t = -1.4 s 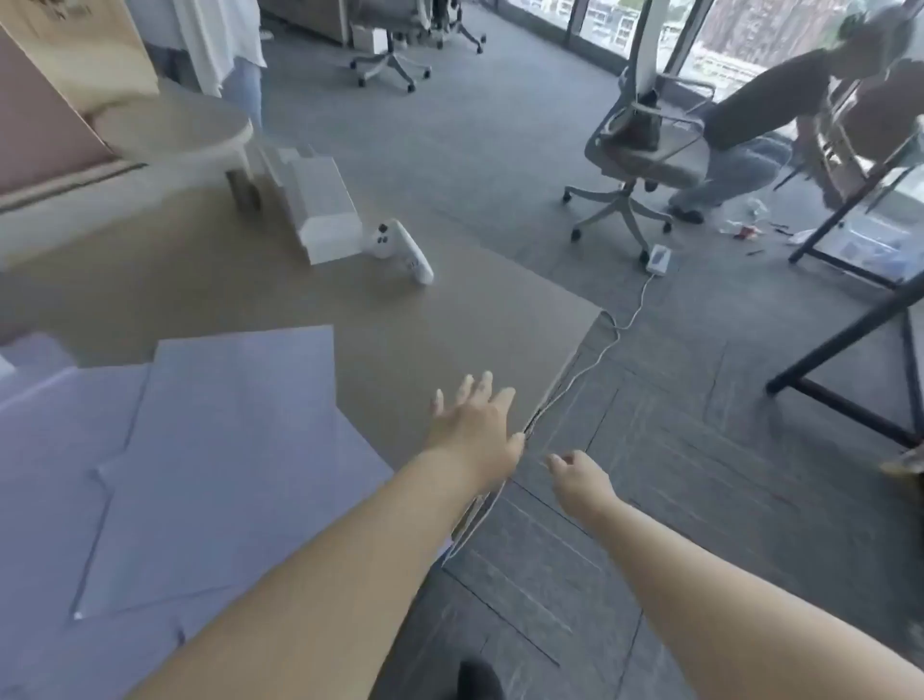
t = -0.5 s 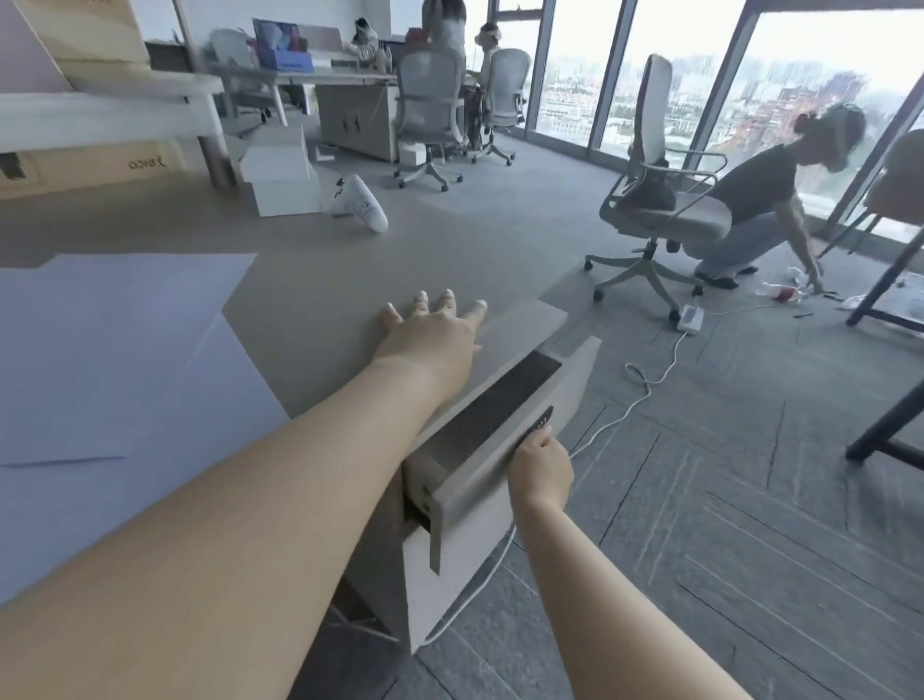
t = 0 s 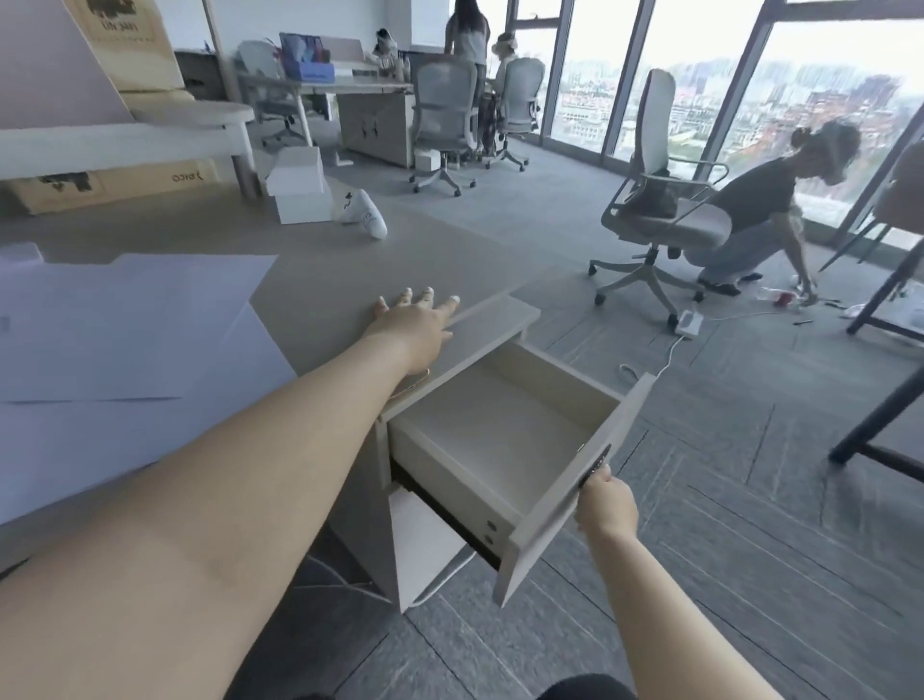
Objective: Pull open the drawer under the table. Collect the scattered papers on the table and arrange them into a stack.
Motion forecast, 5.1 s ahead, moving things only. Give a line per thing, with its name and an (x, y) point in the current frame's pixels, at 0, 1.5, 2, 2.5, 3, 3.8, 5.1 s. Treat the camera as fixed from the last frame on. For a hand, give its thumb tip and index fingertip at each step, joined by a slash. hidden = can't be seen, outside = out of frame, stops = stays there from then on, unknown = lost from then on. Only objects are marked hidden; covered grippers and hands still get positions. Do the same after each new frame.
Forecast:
stack of white papers: (115, 354) outside outside outside outside outside outside
left hand: (444, 326)/(452, 293) outside outside outside outside outside outside
right hand: (605, 464)/(581, 493) outside outside/(24, 316) outside/(64, 309) outside outside outside

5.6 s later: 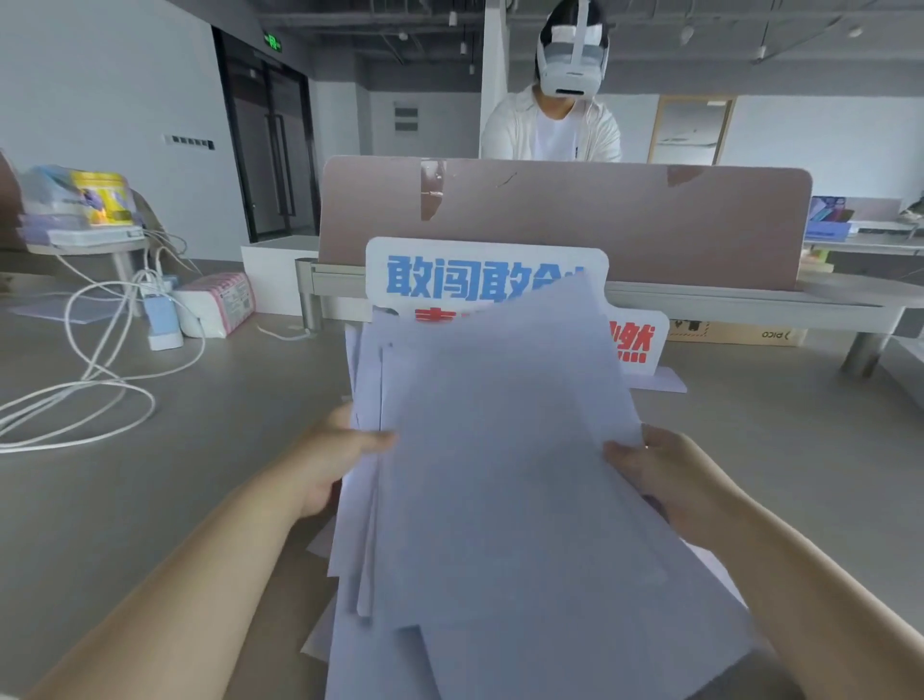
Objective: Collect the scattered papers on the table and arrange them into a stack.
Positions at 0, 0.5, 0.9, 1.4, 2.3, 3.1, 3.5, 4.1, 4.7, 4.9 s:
stack of white papers: (505, 498) (492, 521) (507, 516) (501, 510) (505, 517) (515, 533) (515, 526) (509, 511) (505, 538) (483, 536)
left hand: (402, 432)/(405, 408) (386, 436)/(387, 425) (392, 451)/(388, 438) (380, 463)/(384, 436) (381, 450)/(396, 447) (383, 465)/(386, 454) (402, 460)/(402, 443) (419, 450)/(430, 455) (407, 455)/(404, 456) (372, 398)/(382, 393)
right hand: (604, 449)/(587, 446) (597, 457)/(586, 463) (639, 425)/(610, 428) (694, 332)/(669, 344) (619, 402)/(612, 419) (645, 395)/(641, 400) (651, 465)/(662, 476) (645, 446)/(629, 450) (768, 239)/(737, 240) (587, 504)/(525, 468)

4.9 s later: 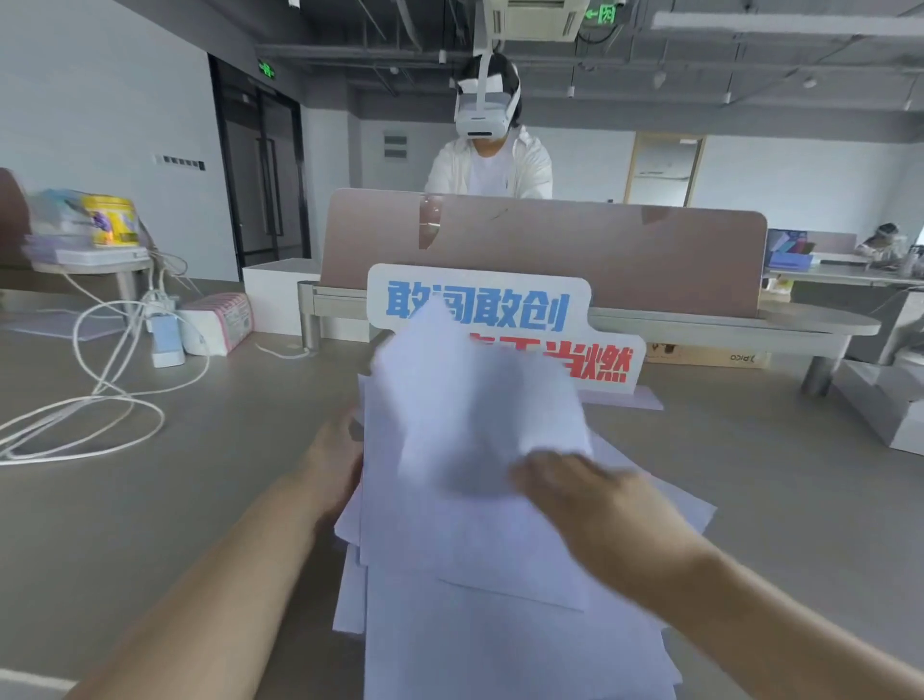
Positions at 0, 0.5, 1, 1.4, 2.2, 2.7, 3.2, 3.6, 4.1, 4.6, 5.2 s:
stack of white papers: (484, 534) (504, 538) (512, 468) (512, 515) (516, 476) (528, 483) (505, 531) (488, 530) (490, 512) (492, 524) (468, 533)
left hand: (380, 412)/(391, 406) (428, 466)/(421, 468) (418, 433)/(412, 415) (462, 465)/(453, 449) (461, 454)/(457, 431) (443, 455)/(446, 430) (449, 477)/(449, 456) (397, 474)/(397, 453) (397, 468)/(411, 454) (401, 421)/(394, 430) (403, 466)/(382, 442)
right hand: (575, 503)/(522, 471) (615, 452)/(631, 454) (635, 418)/(620, 440) (582, 464)/(574, 491) (618, 414)/(597, 426) (688, 416)/(674, 424) (614, 440)/(606, 453) (605, 483)/(634, 493) (698, 396)/(697, 408) (562, 491)/(558, 492) (614, 454)/(612, 483)

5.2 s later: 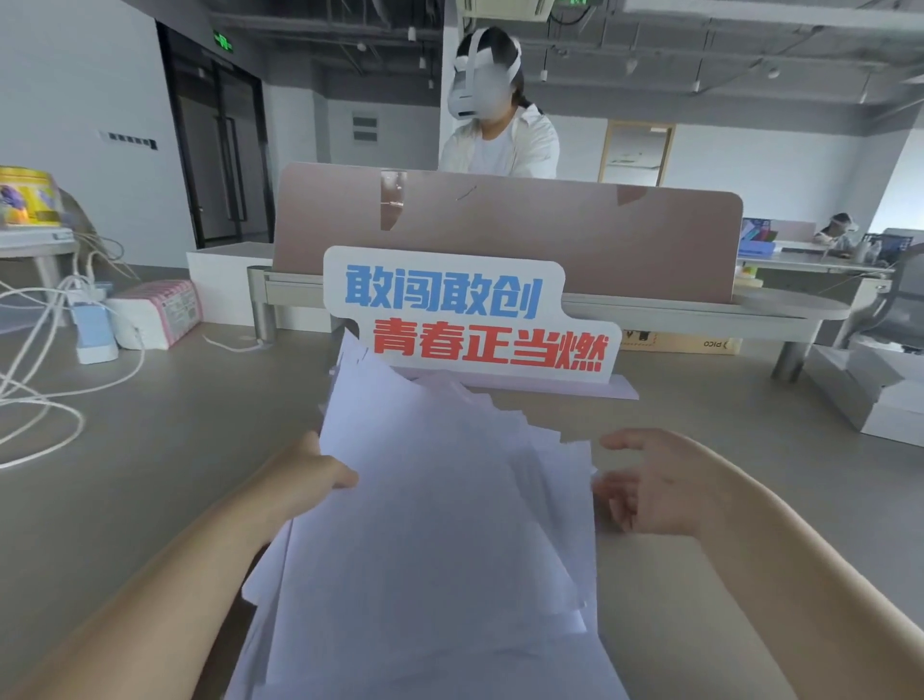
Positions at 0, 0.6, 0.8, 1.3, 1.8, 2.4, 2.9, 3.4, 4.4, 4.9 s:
stack of white papers: (433, 541) (466, 521) (455, 541) (438, 547) (428, 496) (380, 506) (381, 509) (432, 507) (504, 516) (509, 526)
left hand: (358, 471)/(336, 443) (363, 470)/(374, 435) (352, 481)/(375, 441) (339, 481)/(352, 463) (335, 463)/(345, 460) (284, 469)/(276, 439) (285, 466)/(286, 440) (316, 470)/(329, 449) (396, 416)/(396, 433) (439, 446)/(433, 439)
right hand: (590, 451)/(588, 481) (599, 416)/(614, 436) (550, 428)/(509, 395) (604, 363)/(584, 365) (518, 380)/(506, 371) (485, 444)/(524, 438) (478, 437)/(487, 438) (562, 406)/(574, 406) (605, 468)/(604, 477) (613, 450)/(620, 461)

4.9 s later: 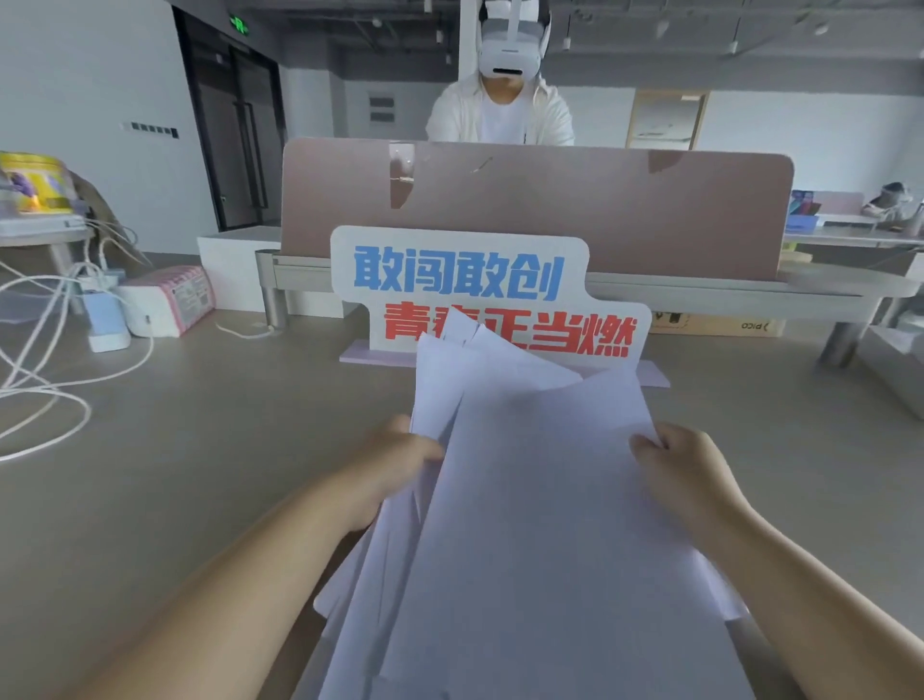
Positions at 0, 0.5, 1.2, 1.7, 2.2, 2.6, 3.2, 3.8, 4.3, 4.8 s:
stack of white papers: (527, 527) (537, 446) (574, 172) (567, 167) (548, 172) (595, 155) (615, 178) (597, 262) (545, 284) (526, 478)
left hand: (450, 440)/(445, 431) (459, 394)/(457, 371) (493, 148)/(521, 72) (459, 157)/(468, 119) (439, 158)/(439, 119) (501, 131)/(507, 75) (536, 124)/(521, 79) (511, 190)/(488, 159) (450, 349)/(454, 327) (434, 440)/(441, 435)
right hand: (644, 445)/(652, 458) (648, 394)/(617, 410) (665, 165)/(657, 165) (675, 163)/(660, 152) (636, 241)/(616, 240) (734, 143)/(704, 138) (766, 136)/(724, 96) (673, 203)/(673, 203) (669, 248)/(678, 235) (692, 412)/(658, 438)

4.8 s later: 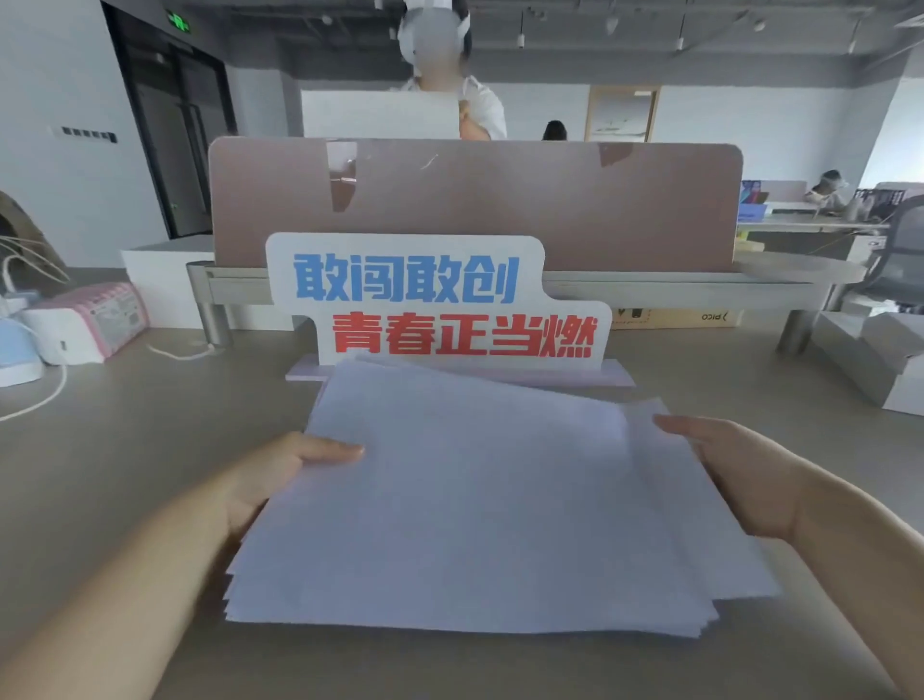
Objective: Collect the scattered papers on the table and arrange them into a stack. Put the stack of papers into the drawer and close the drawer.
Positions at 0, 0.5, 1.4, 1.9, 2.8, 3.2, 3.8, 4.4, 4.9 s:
stack of white papers: (484, 505) (486, 461) (529, 407) (524, 415) (492, 381) (480, 404) (498, 350) (580, 328) (505, 429)
left hand: (374, 475)/(388, 464) (368, 423)/(375, 397) (339, 364)/(372, 332) (393, 417)/(396, 379) (399, 392)/(410, 378) (384, 364)/(383, 342) (401, 364)/(413, 332) (424, 371)/(446, 347) (385, 412)/(396, 408)
right hand: (656, 419)/(623, 447) (614, 419)/(587, 412) (714, 358)/(662, 351) (705, 421)/(628, 379) (587, 389)/(565, 376) (576, 392)/(552, 405) (598, 362)/(563, 355) (651, 334)/(629, 320) (686, 393)/(631, 411)

